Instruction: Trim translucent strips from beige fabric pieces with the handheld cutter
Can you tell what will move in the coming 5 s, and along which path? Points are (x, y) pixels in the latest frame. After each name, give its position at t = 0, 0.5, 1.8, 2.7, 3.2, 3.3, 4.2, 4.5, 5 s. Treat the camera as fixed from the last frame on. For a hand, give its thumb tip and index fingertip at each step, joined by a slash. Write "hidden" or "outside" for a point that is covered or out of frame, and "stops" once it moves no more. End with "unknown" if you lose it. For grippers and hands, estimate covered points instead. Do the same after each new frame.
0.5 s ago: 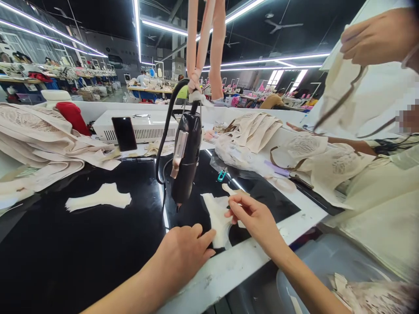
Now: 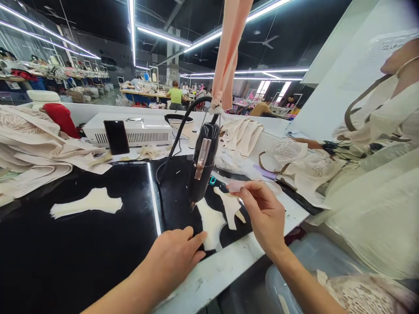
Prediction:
translucent curved fabric piece: (237, 186) (187, 253) (145, 259) (125, 249) (121, 245) stops
left hand: (199, 251)/(204, 236) (180, 219)/(190, 234) (155, 234)/(151, 240) (126, 228)/(130, 225) (109, 238)/(125, 229) (110, 238)/(125, 230) (118, 239)/(126, 232) (118, 239)/(126, 231) (195, 260)/(198, 278)
right hand: (242, 189)/(237, 189) (225, 247)/(219, 251) (180, 249)/(182, 259) (167, 254)/(162, 261) (237, 217)/(234, 219) (240, 218)/(238, 218) (238, 216)/(234, 221) stops

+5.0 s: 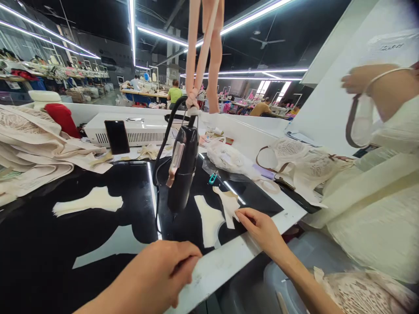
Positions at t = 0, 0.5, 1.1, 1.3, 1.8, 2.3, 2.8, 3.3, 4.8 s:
translucent curved fabric piece: hidden hidden hidden hidden hidden (239, 211) (243, 176) (242, 186) (172, 248)
left hand: (194, 256)/(197, 273) (241, 219)/(239, 232) (238, 224)/(236, 232) (236, 226)/(236, 233) (239, 223)/(238, 232) (230, 229)/(234, 232) (231, 232)/(232, 236) (229, 228)/(222, 247) (175, 250)/(172, 266)
right hand: (237, 211)/(234, 220) (238, 214)/(231, 222) (242, 211)/(236, 216) (248, 200)/(240, 204) (237, 219)/(232, 226) (241, 208)/(239, 212) (257, 167)/(251, 167) (262, 183)/(257, 186) (171, 246)/(173, 249)

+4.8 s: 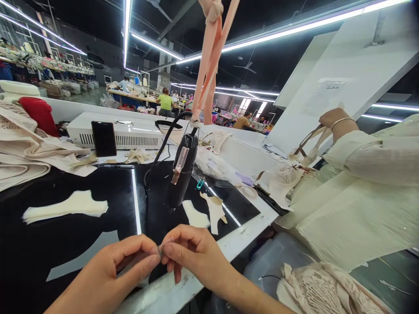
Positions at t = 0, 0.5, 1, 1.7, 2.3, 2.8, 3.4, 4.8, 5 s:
translucent curved fabric piece: (160, 251) (146, 242) (134, 245) (127, 244) (131, 239) (137, 251) (133, 276) (93, 250) (91, 246)
left hand: (162, 253)/(158, 271) (140, 236)/(140, 246) (127, 234)/(115, 254) (122, 234)/(113, 249) (121, 238)/(111, 248) (125, 249)/(120, 257) (141, 271)/(142, 276) (111, 243)/(113, 235) (106, 241)/(109, 232)
right hand: (160, 247)/(160, 253) (178, 231)/(180, 242) (175, 230)/(182, 248) (171, 238)/(176, 249) (175, 237)/(180, 246) (174, 250)/(176, 249) (142, 268)/(139, 273) (132, 243)/(126, 249) (127, 240)/(119, 246)

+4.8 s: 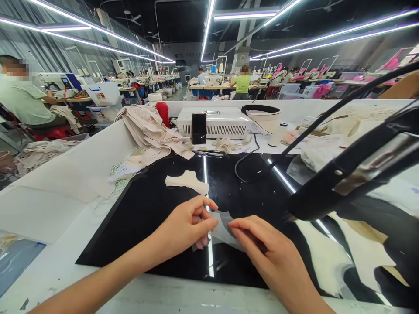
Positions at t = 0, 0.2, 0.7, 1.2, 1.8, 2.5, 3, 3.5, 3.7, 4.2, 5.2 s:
black handheld cutter: (357, 170) (357, 170) (357, 170) (357, 170) (357, 170) (357, 170) (357, 170) (357, 170) (343, 166) (329, 170) (316, 172)
translucent curved fabric piece: (214, 222) (214, 222) (214, 222) (214, 222) (214, 222) (214, 222) (214, 222) (241, 253) stops
translucent curved fabric piece: (222, 228) (216, 221) (212, 221) (212, 221) (214, 216) (215, 215) (228, 228) (242, 253) (238, 253) stops
left hand: (218, 221)/(216, 214) (210, 216)/(211, 209) (207, 220)/(204, 221) (206, 219)/(202, 222) (212, 229)/(214, 232) (219, 233)/(219, 232) (217, 235)/(221, 226) (224, 256)/(232, 245) (227, 257)/(229, 248) (234, 260)/(230, 254) (235, 260)/(229, 256)
right hand: (236, 230)/(229, 232) (229, 224)/(221, 226) (225, 230)/(221, 230) (226, 229)/(221, 230) (225, 229)/(221, 232) (225, 227)/(220, 231) (244, 234)/(236, 222) (327, 196)/(396, 138) (318, 168)/(331, 150) (275, 188)/(284, 176) (276, 184)/(285, 166)

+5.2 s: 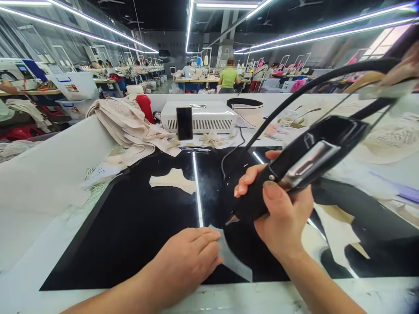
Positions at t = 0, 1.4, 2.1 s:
black handheld cutter: (300, 167) (293, 171) (284, 169)
right hand: (262, 181)/(270, 161) (254, 186)/(262, 164) (248, 183)/(255, 164)

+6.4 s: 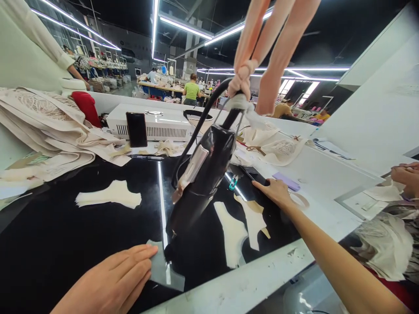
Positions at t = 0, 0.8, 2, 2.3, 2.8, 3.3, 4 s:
black handheld cutter: (202, 179) (261, 161) (255, 193) (254, 190) (250, 192) (252, 196) (220, 186)
translucent curved fabric piece: (162, 267) (166, 268) (144, 247) stops
translucent curved fabric piece: (162, 266) (165, 267) (144, 245) stops
left hand: (143, 281)/(157, 263) (158, 269)/(162, 266) (175, 273)/(177, 261) (174, 269)/(176, 264) (172, 269)/(178, 265) (171, 269)/(177, 265) (102, 282)/(113, 257)
right hand: (260, 178)/(265, 175) (232, 178)/(238, 163) (204, 231)/(221, 188) (198, 232)/(215, 190) (194, 233)/(214, 212) (196, 237)/(212, 197) (155, 224)/(177, 186)

